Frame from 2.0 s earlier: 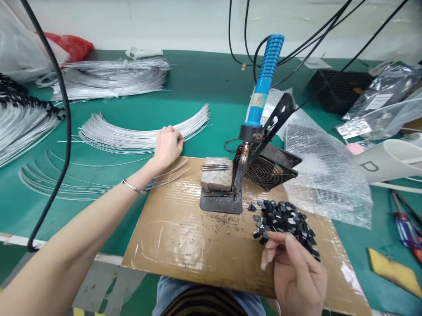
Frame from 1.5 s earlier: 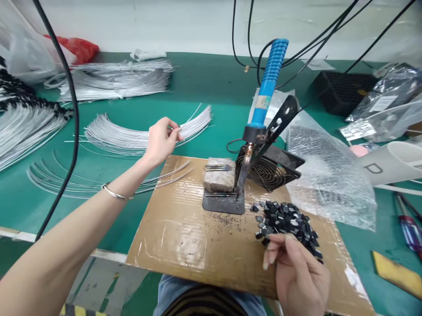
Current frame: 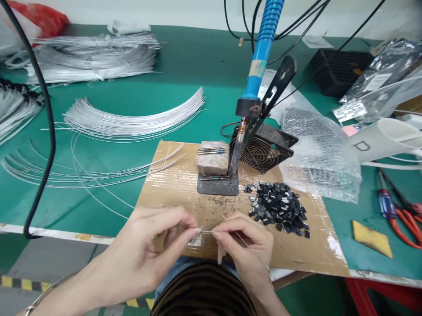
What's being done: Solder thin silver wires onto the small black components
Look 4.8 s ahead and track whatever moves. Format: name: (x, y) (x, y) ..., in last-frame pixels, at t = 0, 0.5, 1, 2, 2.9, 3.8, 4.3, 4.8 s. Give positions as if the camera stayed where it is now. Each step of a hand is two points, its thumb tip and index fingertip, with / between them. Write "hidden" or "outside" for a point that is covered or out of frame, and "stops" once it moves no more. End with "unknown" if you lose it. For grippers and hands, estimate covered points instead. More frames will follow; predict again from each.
pair of long white wires: (119, 206) (120, 208) (127, 197) (132, 196) (132, 194) (132, 199) (132, 204) (131, 205)
short thin silver wires: (240, 239) (242, 239) (244, 238) (243, 227) (244, 226) (246, 225) stops
left hand: (191, 231)/(192, 241) (196, 233)/(196, 245) (207, 230)/(214, 238) (212, 213)/(210, 229) (215, 218)/(209, 233) (214, 218)/(211, 227) (218, 215)/(213, 230) (217, 214)/(213, 228)
right hand: (212, 230)/(214, 236) (214, 234)/(218, 242) (221, 227)/(221, 240) (223, 219)/(216, 214) (224, 220)/(219, 224) (228, 216)/(220, 219) (236, 215)/(221, 212) (236, 215)/(221, 212)

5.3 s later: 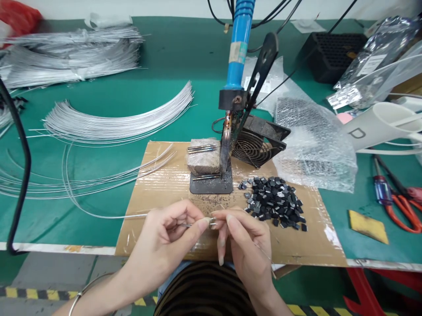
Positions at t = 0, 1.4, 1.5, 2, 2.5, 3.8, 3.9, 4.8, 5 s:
pair of long white wires: (109, 218) (110, 217) (110, 217) (110, 209) (110, 214) (87, 200) (86, 199) hidden hidden
pair of long white wires: hidden hidden hidden hidden hidden hidden hidden (113, 136) (66, 136)
short thin silver wires: (241, 229) (239, 230) (239, 231) (240, 228) (240, 229) (288, 215) (289, 215) (285, 217) (285, 218)
left hand: (210, 220)/(206, 236) (203, 220)/(203, 230) (203, 220)/(202, 231) (204, 223)/(203, 237) (205, 223)/(204, 230) (164, 151)/(164, 155) (161, 143)/(163, 146) (155, 114)/(154, 114) (137, 124)/(137, 125)
right hand: (227, 217)/(214, 215) (218, 222)/(213, 221) (218, 223)/(212, 222) (218, 225)/(214, 232) (221, 220)/(213, 225) (292, 211)/(276, 204) (293, 211)/(276, 204) (289, 211)/(272, 208) (287, 213)/(271, 210)

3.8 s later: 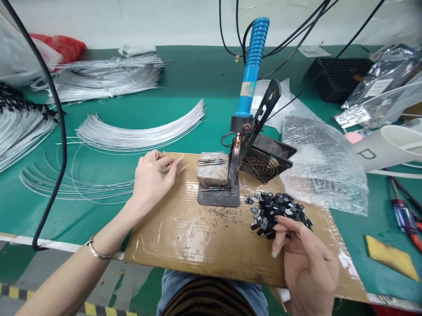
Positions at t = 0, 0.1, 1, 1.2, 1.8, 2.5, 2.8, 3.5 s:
pair of long white wires: hidden hidden (135, 146) (103, 147) (119, 204) (122, 210) (120, 211) (116, 213)
short thin silver wires: (297, 233) (298, 234) (294, 236) (294, 237) (245, 233) (252, 286) (251, 287) (256, 271)
left hand: (177, 162)/(177, 165) (176, 154)/(176, 157) (171, 128)/(170, 128) (158, 137)/(158, 138) (169, 232)/(170, 240) (167, 226)/(169, 244) (172, 229)/(164, 250) (172, 229)/(184, 228)
right hand: (301, 230)/(284, 221) (302, 230)/(285, 221) (298, 230)/(280, 225) (296, 231)/(280, 227) (234, 226)/(230, 222) (226, 269)/(225, 303) (220, 277)/(227, 301) (229, 258)/(231, 272)

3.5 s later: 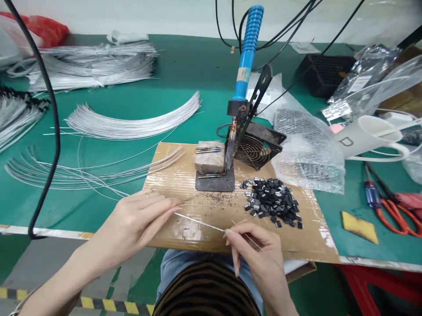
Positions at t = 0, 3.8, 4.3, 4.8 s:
pair of long white wires: (119, 193) hidden hidden (89, 222)
short thin silver wires: (249, 240) hidden hidden (213, 260)
left hand: (172, 209)/(183, 207) (103, 170)/(101, 174) (35, 158)/(33, 170) (154, 219)/(157, 209)

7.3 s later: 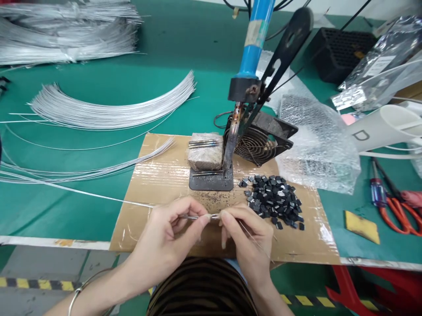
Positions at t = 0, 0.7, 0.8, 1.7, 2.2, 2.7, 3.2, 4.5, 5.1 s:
right hand: (223, 214)/(217, 223) (217, 218)/(211, 216) (217, 218)/(212, 217) (219, 219)/(215, 225) (221, 217)/(216, 223) (221, 216)/(215, 222) (223, 218)/(214, 215) (220, 221)/(217, 226) (222, 220)/(214, 221)

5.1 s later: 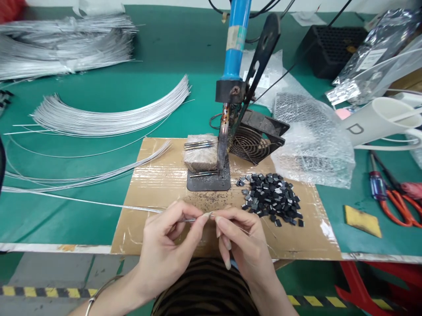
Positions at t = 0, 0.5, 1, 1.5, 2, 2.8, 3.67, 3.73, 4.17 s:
pair of long white wires: (99, 203) (99, 204) (93, 202) (62, 185) (61, 166) hidden hidden hidden hidden
pair of long white wires: hidden hidden hidden hidden hidden hidden (129, 117) (131, 119) (164, 108)
short thin silver wires: (237, 226) (238, 226) (240, 223) (285, 213) (278, 218) (274, 216) hidden hidden hidden
left hand: (202, 218)/(202, 226) (202, 220)/(203, 226) (198, 216)/(200, 222) (163, 172)/(164, 175) (171, 137)/(171, 144) (162, 121)/(157, 122) (128, 122)/(124, 126) (129, 119)/(127, 124) (167, 108)/(162, 103)
right hand: (219, 219)/(211, 221) (218, 217)/(212, 220) (236, 212)/(220, 211) (290, 208)/(271, 199) (281, 210)/(266, 206) (276, 213)/(264, 211) (271, 213)/(263, 212) stops

